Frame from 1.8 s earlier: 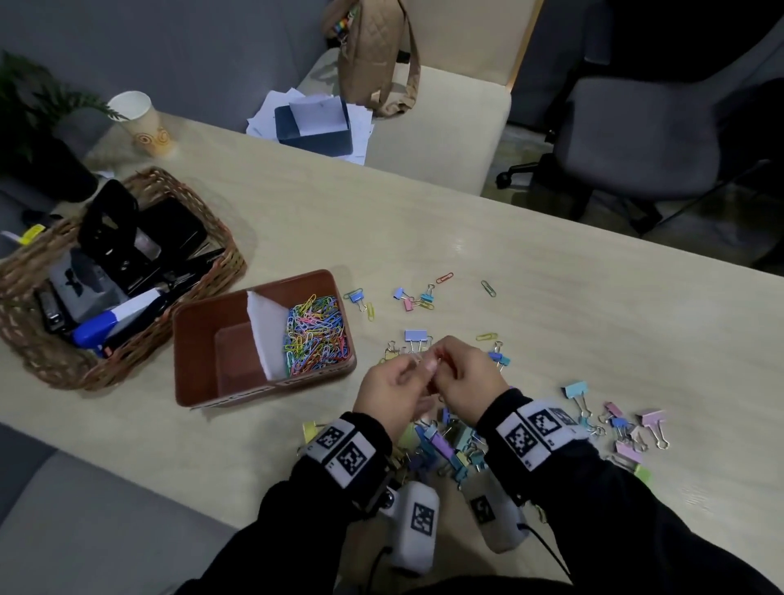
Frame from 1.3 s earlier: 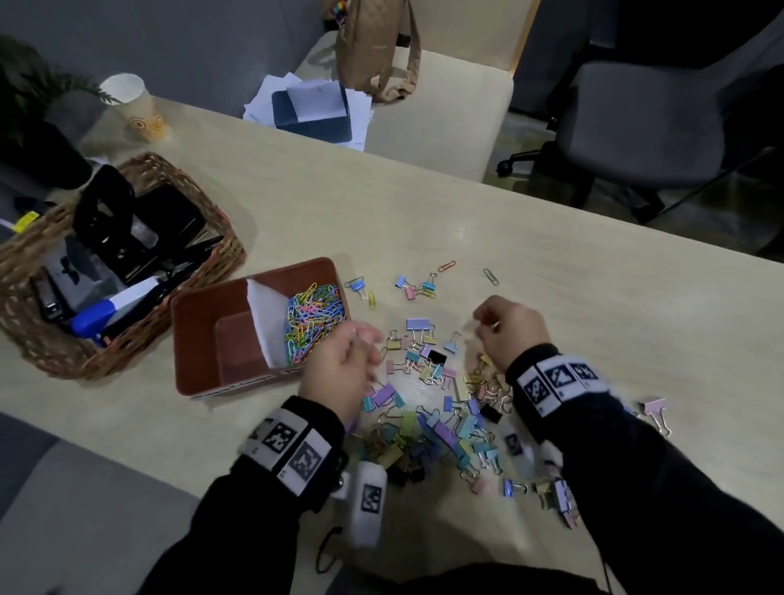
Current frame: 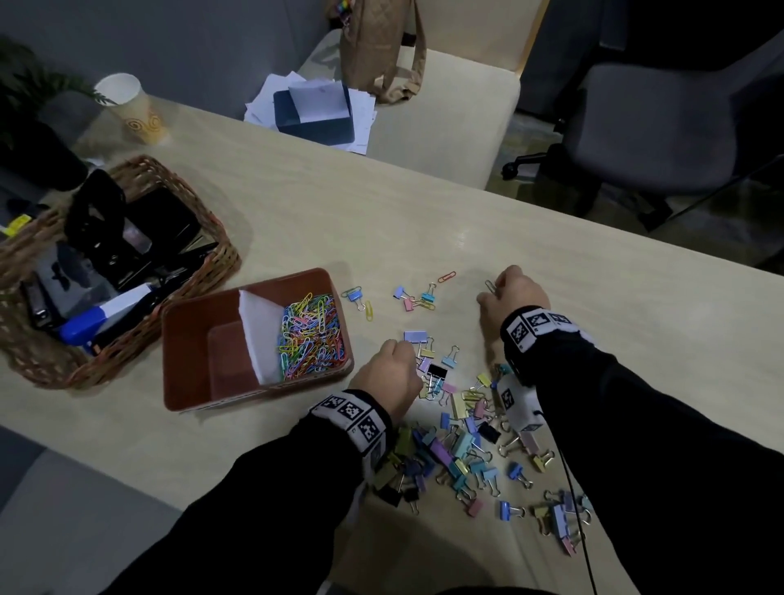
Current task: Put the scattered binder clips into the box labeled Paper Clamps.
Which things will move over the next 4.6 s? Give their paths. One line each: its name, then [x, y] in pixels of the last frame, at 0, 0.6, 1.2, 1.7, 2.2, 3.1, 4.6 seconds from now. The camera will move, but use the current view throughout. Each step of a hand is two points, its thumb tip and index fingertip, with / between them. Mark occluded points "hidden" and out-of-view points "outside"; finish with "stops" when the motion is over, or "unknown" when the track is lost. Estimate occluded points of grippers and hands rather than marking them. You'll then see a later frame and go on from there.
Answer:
red paper clip: [446, 277] [446, 277] [474, 310] [475, 316] hidden hidden hidden
small blue binder clip: [354, 294] [350, 295] [402, 324] stops
left hand: [409, 363]/[408, 361] [383, 324]/[351, 282] [382, 327]/[395, 302] [376, 306]/[367, 308] [378, 325]/[373, 316] [384, 327]/[379, 338] [408, 312]/[402, 313]
right hand: [482, 293]/[502, 286] [483, 306]/[475, 276] [492, 323]/[481, 305] [478, 314]/[484, 309] [475, 302]/[476, 307] [471, 323]/[465, 326] [464, 334]/[467, 312]

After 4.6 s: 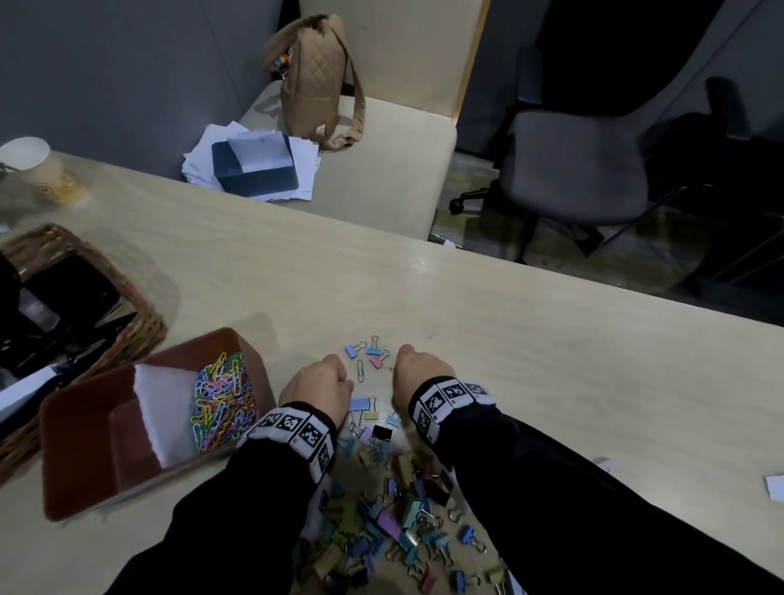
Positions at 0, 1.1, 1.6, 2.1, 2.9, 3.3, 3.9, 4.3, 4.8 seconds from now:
left hand: [348, 372]/[343, 374] [355, 372]/[351, 377] [320, 400]/[318, 429] [268, 459]/[279, 483] [250, 463]/[263, 468] [286, 469]/[317, 440] [293, 454]/[315, 435] [277, 475]/[295, 472] [208, 447]/[216, 431]
right hand: [408, 389]/[410, 366] [495, 421]/[490, 432] [391, 447]/[373, 440] [374, 443]/[373, 450] [314, 411]/[295, 415] [377, 515]/[347, 474] [400, 525]/[391, 453] outside/[355, 547] [421, 509]/[403, 463]

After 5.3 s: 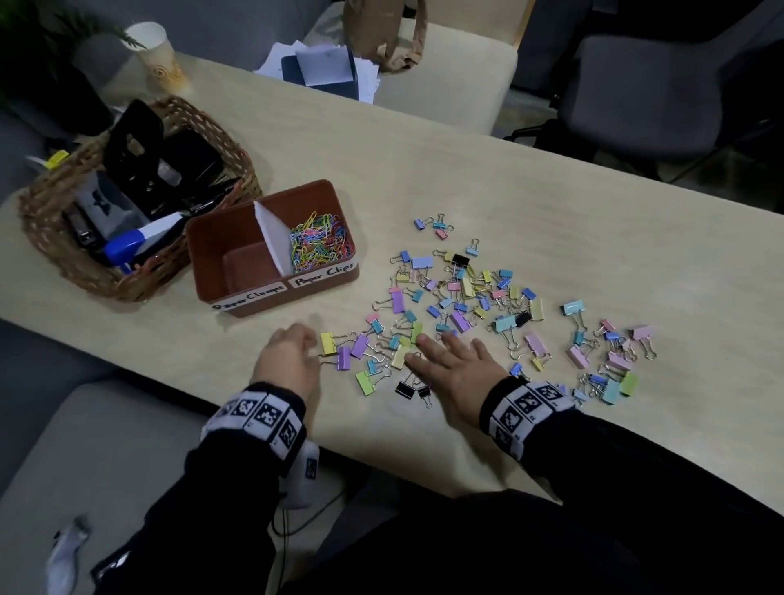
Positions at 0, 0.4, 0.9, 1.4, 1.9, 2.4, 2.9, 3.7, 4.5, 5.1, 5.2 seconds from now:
large lime green binder clip: [415, 334] [420, 317] stops
large purple binder clip: [344, 358] [369, 358] [367, 355] [364, 352] stops
large purple binder clip: [359, 346] [380, 352] stops
left hand: [309, 358]/[311, 337] [385, 382]/[363, 338] [425, 377]/[421, 326] [436, 370]/[433, 318] [465, 379]/[452, 320] [431, 344]/[432, 317] [445, 307]/[451, 288] [405, 284]/[406, 262] [461, 294]/[464, 290] [448, 287]/[458, 279] [452, 284]/[456, 274]
right hand: [448, 389]/[405, 348] [522, 374]/[525, 314] [575, 401]/[571, 343] [613, 375]/[631, 313] [586, 374]/[579, 336] [549, 356]/[531, 340] [510, 285]/[500, 272] [493, 271]/[482, 261] [503, 274]/[493, 274] [545, 265]/[534, 266] [570, 270]/[556, 269]

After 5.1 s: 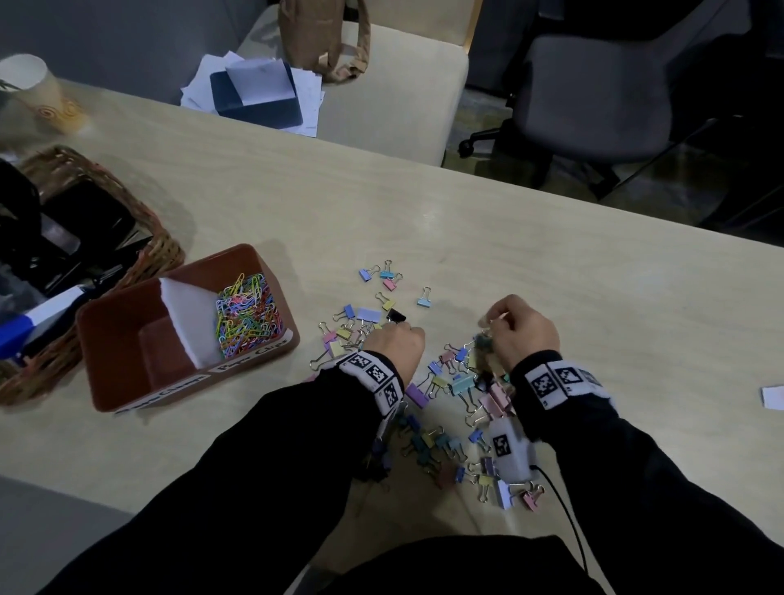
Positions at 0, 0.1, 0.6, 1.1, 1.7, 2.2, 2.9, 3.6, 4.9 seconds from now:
brown divided plastic box: [186, 329] [186, 329] [186, 329] [186, 329] [186, 329] [186, 329] [193, 323] [256, 290] [258, 293]
large lime green binder clip: [366, 388] [366, 388] [366, 388] [366, 388] [366, 388] [347, 384] [319, 379] [241, 334] [213, 343]
left hand: [400, 350]/[410, 335] [404, 345]/[408, 329] [382, 347]/[389, 350] [228, 308]/[226, 298] [335, 375]/[345, 342] [321, 376]/[331, 351] [162, 376]/[144, 354] [181, 358]/[169, 325] [311, 436]/[292, 414]
right hand: [501, 320]/[489, 320] [528, 324]/[513, 323] [500, 364]/[473, 346] [291, 305]/[271, 305] [388, 395]/[377, 389] [353, 411]/[348, 392] [307, 394]/[303, 372] [241, 338]/[244, 332] [358, 422]/[345, 408]

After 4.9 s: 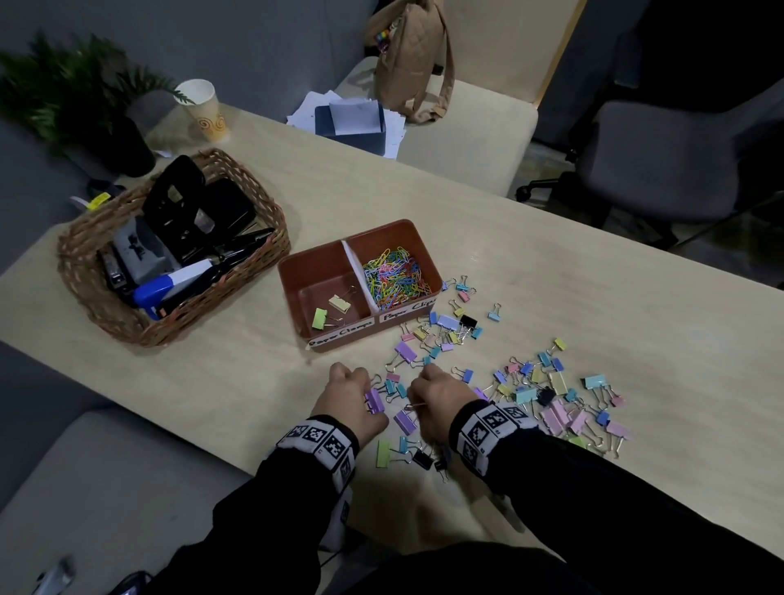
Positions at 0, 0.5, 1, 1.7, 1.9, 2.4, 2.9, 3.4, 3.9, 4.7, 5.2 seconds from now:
large purple binder clip: [404, 422] [404, 422] [404, 422] [404, 422] [404, 422] [404, 422] [404, 422] [404, 422] [404, 422] [412, 407] [403, 402]
large black binder clip: [423, 460] [423, 460] [423, 460] [423, 460] [423, 460] [448, 420] [474, 378] [387, 309] [318, 326] hidden hidden
left hand: [383, 417]/[368, 395] [375, 422]/[361, 400] [339, 335]/[328, 317] [416, 477]/[409, 434] [391, 463]/[400, 433] [385, 406]/[387, 407] [410, 413]/[402, 401] [387, 413]/[389, 402] [383, 399]/[382, 398] [414, 399]/[400, 375] [401, 413]/[404, 389]
right hand: [424, 413]/[412, 400] [354, 314]/[349, 294] [413, 338]/[404, 336] [466, 422]/[456, 412] [447, 462]/[427, 442] [447, 450]/[430, 439] [468, 392]/[475, 397] [393, 327]/[395, 323] [408, 311]/[400, 303] [453, 381]/[442, 362] [419, 375]/[405, 355]

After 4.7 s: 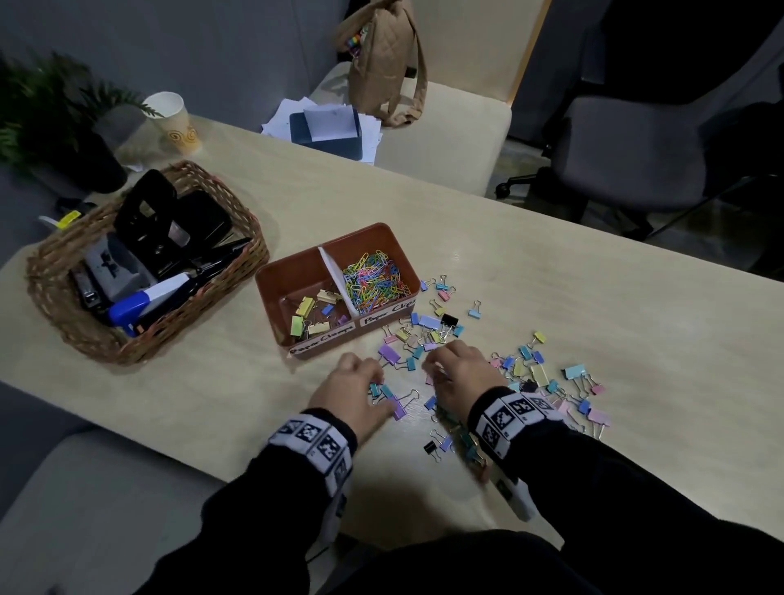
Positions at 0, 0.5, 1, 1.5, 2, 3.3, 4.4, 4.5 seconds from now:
large purple binder clip: [397, 409] [389, 404] [379, 389] [314, 319] hidden [334, 313] stops
left hand: [398, 400]/[384, 378] [387, 415]/[389, 391] [382, 402]/[380, 382] [325, 334]/[315, 310] [358, 377]/[360, 370] [410, 399]/[406, 380] [397, 390]/[391, 386] [368, 377]/[370, 382]
right hand: [437, 380]/[425, 362] [403, 376]/[389, 357] [407, 399]/[389, 378] [385, 397]/[381, 374] [403, 395]/[392, 375] [431, 395]/[426, 372] [433, 375]/[420, 375] [418, 362]/[404, 367]

